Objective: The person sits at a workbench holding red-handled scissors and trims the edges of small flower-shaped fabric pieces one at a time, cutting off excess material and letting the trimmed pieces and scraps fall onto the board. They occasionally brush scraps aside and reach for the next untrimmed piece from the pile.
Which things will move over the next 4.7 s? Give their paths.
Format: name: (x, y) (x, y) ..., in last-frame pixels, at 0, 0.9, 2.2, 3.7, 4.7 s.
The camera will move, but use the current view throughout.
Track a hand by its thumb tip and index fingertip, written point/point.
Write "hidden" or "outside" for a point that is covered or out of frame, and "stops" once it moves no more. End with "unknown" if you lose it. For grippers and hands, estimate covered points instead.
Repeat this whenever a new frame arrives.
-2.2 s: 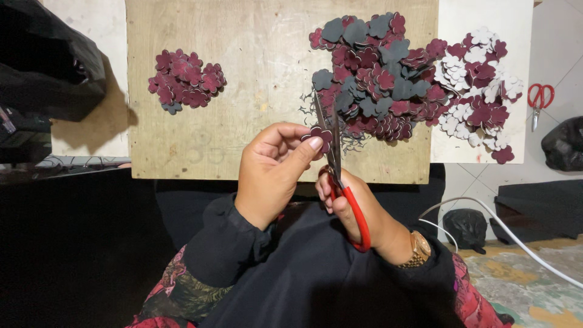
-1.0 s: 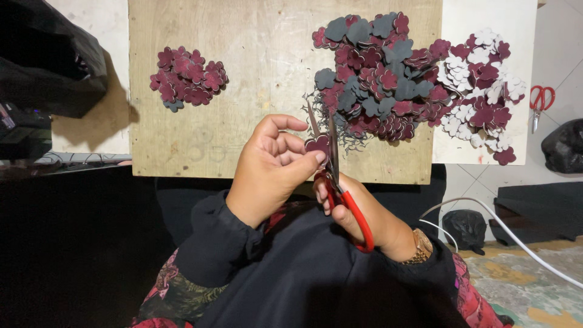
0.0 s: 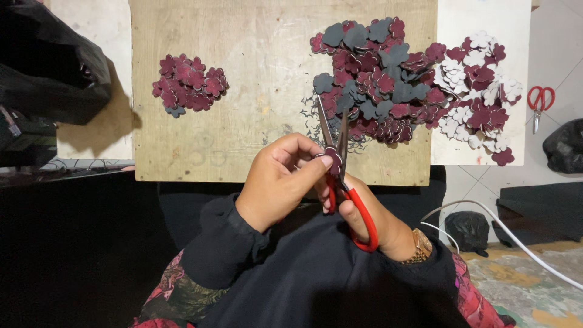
maroon fabric flower: (330, 160) (325, 160) (307, 149) (314, 150) (315, 151)
left hand: (325, 161)/(323, 161) (321, 160)/(317, 157) (315, 154)/(317, 144) (318, 154)/(322, 142) (317, 159)/(317, 146)
right hand: (349, 208)/(320, 192) (343, 204)/(329, 200) (336, 201)/(327, 196) (337, 208)/(317, 186) (333, 211)/(316, 189)

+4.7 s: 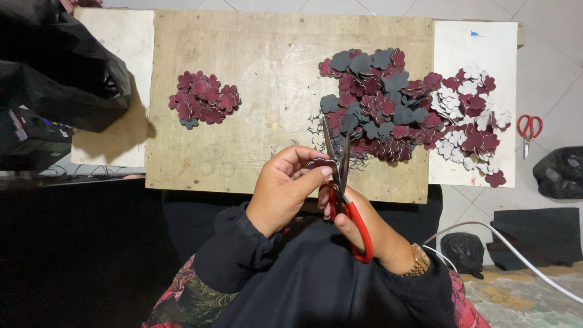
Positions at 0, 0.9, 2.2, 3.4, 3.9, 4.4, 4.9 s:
maroon fabric flower: (322, 166) (322, 164) (324, 167) (324, 163) (321, 161) (316, 160) (312, 161)
left hand: (325, 173)/(325, 161) (324, 171)/(324, 161) (328, 172)/(322, 166) (324, 168)/(317, 164) (322, 168)/(314, 160) (315, 163)/(309, 152) (309, 165)/(302, 148)
right hand: (339, 222)/(322, 202) (342, 224)/(322, 201) (340, 223)/(320, 186) (342, 222)/(326, 203) (345, 219)/(334, 210) (343, 221)/(331, 211) (336, 220)/(333, 215)

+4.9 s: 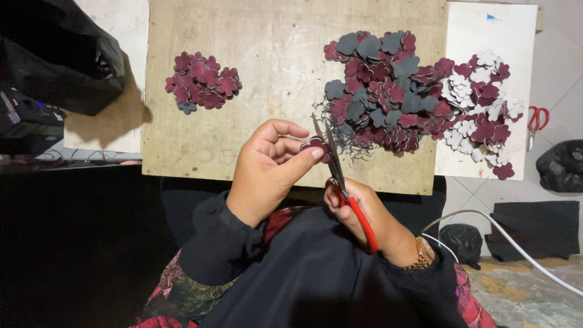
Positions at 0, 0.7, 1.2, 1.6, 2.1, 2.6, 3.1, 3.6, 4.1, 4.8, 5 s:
red-handled scissors: (341, 186) (340, 184) (343, 182) (338, 185) (338, 186) (339, 185) (339, 185) (337, 187) (342, 173) (348, 163) (354, 159)
maroon fabric flower: (316, 149) (318, 152) (320, 154) (317, 162) (316, 162) (316, 161) (309, 155) (304, 153) (304, 149) (246, 119) hidden
left hand: (314, 153)/(306, 136) (318, 155)/(318, 146) (318, 151)/(327, 144) (317, 158)/(320, 158) (318, 159)/(318, 157) (317, 157)/(318, 157) (316, 156)/(315, 148) (309, 156)/(301, 139) (287, 137)/(301, 128) (241, 112)/(240, 108) (207, 86)/(149, 76)
right hand: (341, 212)/(336, 206) (345, 214)/(323, 198) (346, 208)/(322, 193) (341, 214)/(320, 199) (341, 210)/(325, 204) (340, 210)/(328, 202) (338, 209)/(330, 205) (330, 203)/(331, 207) (345, 192)/(334, 197) (357, 171)/(337, 189) (365, 167)/(344, 186)

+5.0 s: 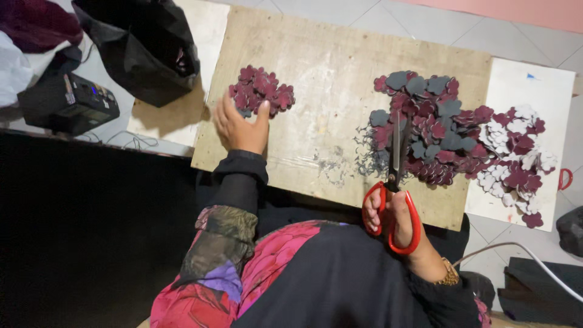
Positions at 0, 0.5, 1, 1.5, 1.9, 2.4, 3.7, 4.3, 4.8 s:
red-handled scissors: (393, 183) (445, 182) (453, 184) (445, 177) (413, 195) (417, 205) (426, 208) (442, 205) (466, 205)
maroon fabric flower: hidden hidden hidden (405, 145) (399, 156) (411, 165) (417, 170) (435, 174) (456, 181)
left hand: (270, 97)/(222, 81) (353, 148)/(320, 104) (408, 138)/(408, 125) (394, 141)/(399, 138) (391, 159)/(390, 156) (404, 173)/(399, 164) (413, 175)/(409, 169) (432, 178)/(425, 173) (457, 184)/(452, 180)
right hand: (404, 191)/(379, 207) (451, 180)/(417, 190) (456, 180)/(424, 188) (427, 184)/(414, 189) (414, 222)/(386, 182) (425, 235)/(383, 197) (445, 236)/(402, 224) (466, 235)/(414, 219) (502, 236)/(427, 214)

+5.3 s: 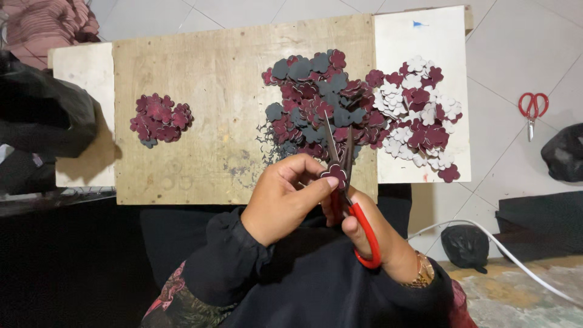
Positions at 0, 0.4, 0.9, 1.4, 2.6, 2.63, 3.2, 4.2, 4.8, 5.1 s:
red-handled scissors: (345, 194) (346, 192) (349, 196) (350, 197) (340, 186) (340, 186) (338, 181) (338, 171) stops
maroon fabric flower: (334, 177) (333, 172) (338, 177) (339, 176) (311, 154) (311, 154) (310, 143) (318, 141) (320, 138) (320, 134)
left hand: (332, 180)/(331, 180) (331, 172)/(332, 168) (333, 173)/(333, 176) (334, 172)/(334, 171) (316, 153)/(315, 153) (315, 153)/(314, 152) (312, 145)/(310, 140) (317, 146)/(307, 133) (318, 141)/(311, 133) (318, 138)/(315, 127)
right hand: (352, 227)/(321, 199) (354, 221)/(329, 208) (360, 227)/(330, 208) (357, 225)/(338, 217) (341, 209)/(339, 212) (341, 208)/(339, 211) (337, 197)/(338, 206) (341, 188)/(326, 191) (342, 186)/(332, 191) (342, 184)/(333, 191)

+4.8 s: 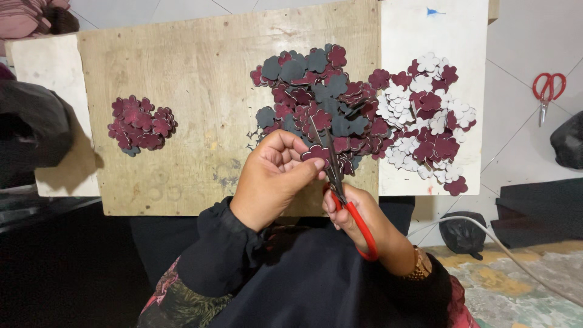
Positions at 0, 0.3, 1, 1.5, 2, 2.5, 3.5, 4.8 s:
red-handled scissors: (339, 192) (338, 191) (339, 185) (335, 192) (300, 213) (270, 233) (258, 241) (259, 236)
maroon fabric flower: (316, 159) (316, 154) (321, 153) (314, 159) (274, 181) (248, 208) (239, 226) (234, 213)
left hand: (314, 162)/(306, 151) (314, 159)/(311, 146) (320, 159)/(312, 140) (313, 165)/(305, 144) (265, 182)/(261, 164) (244, 213)/(241, 197) (234, 226)/(233, 230) (228, 212)/(231, 207)
right hand: (339, 218)/(329, 211) (339, 216)/(330, 212) (347, 212)/(325, 204) (338, 217)/(324, 212) (295, 249)/(301, 233) (259, 273)/(265, 231) (246, 284)/(255, 239) (249, 271)/(265, 252)

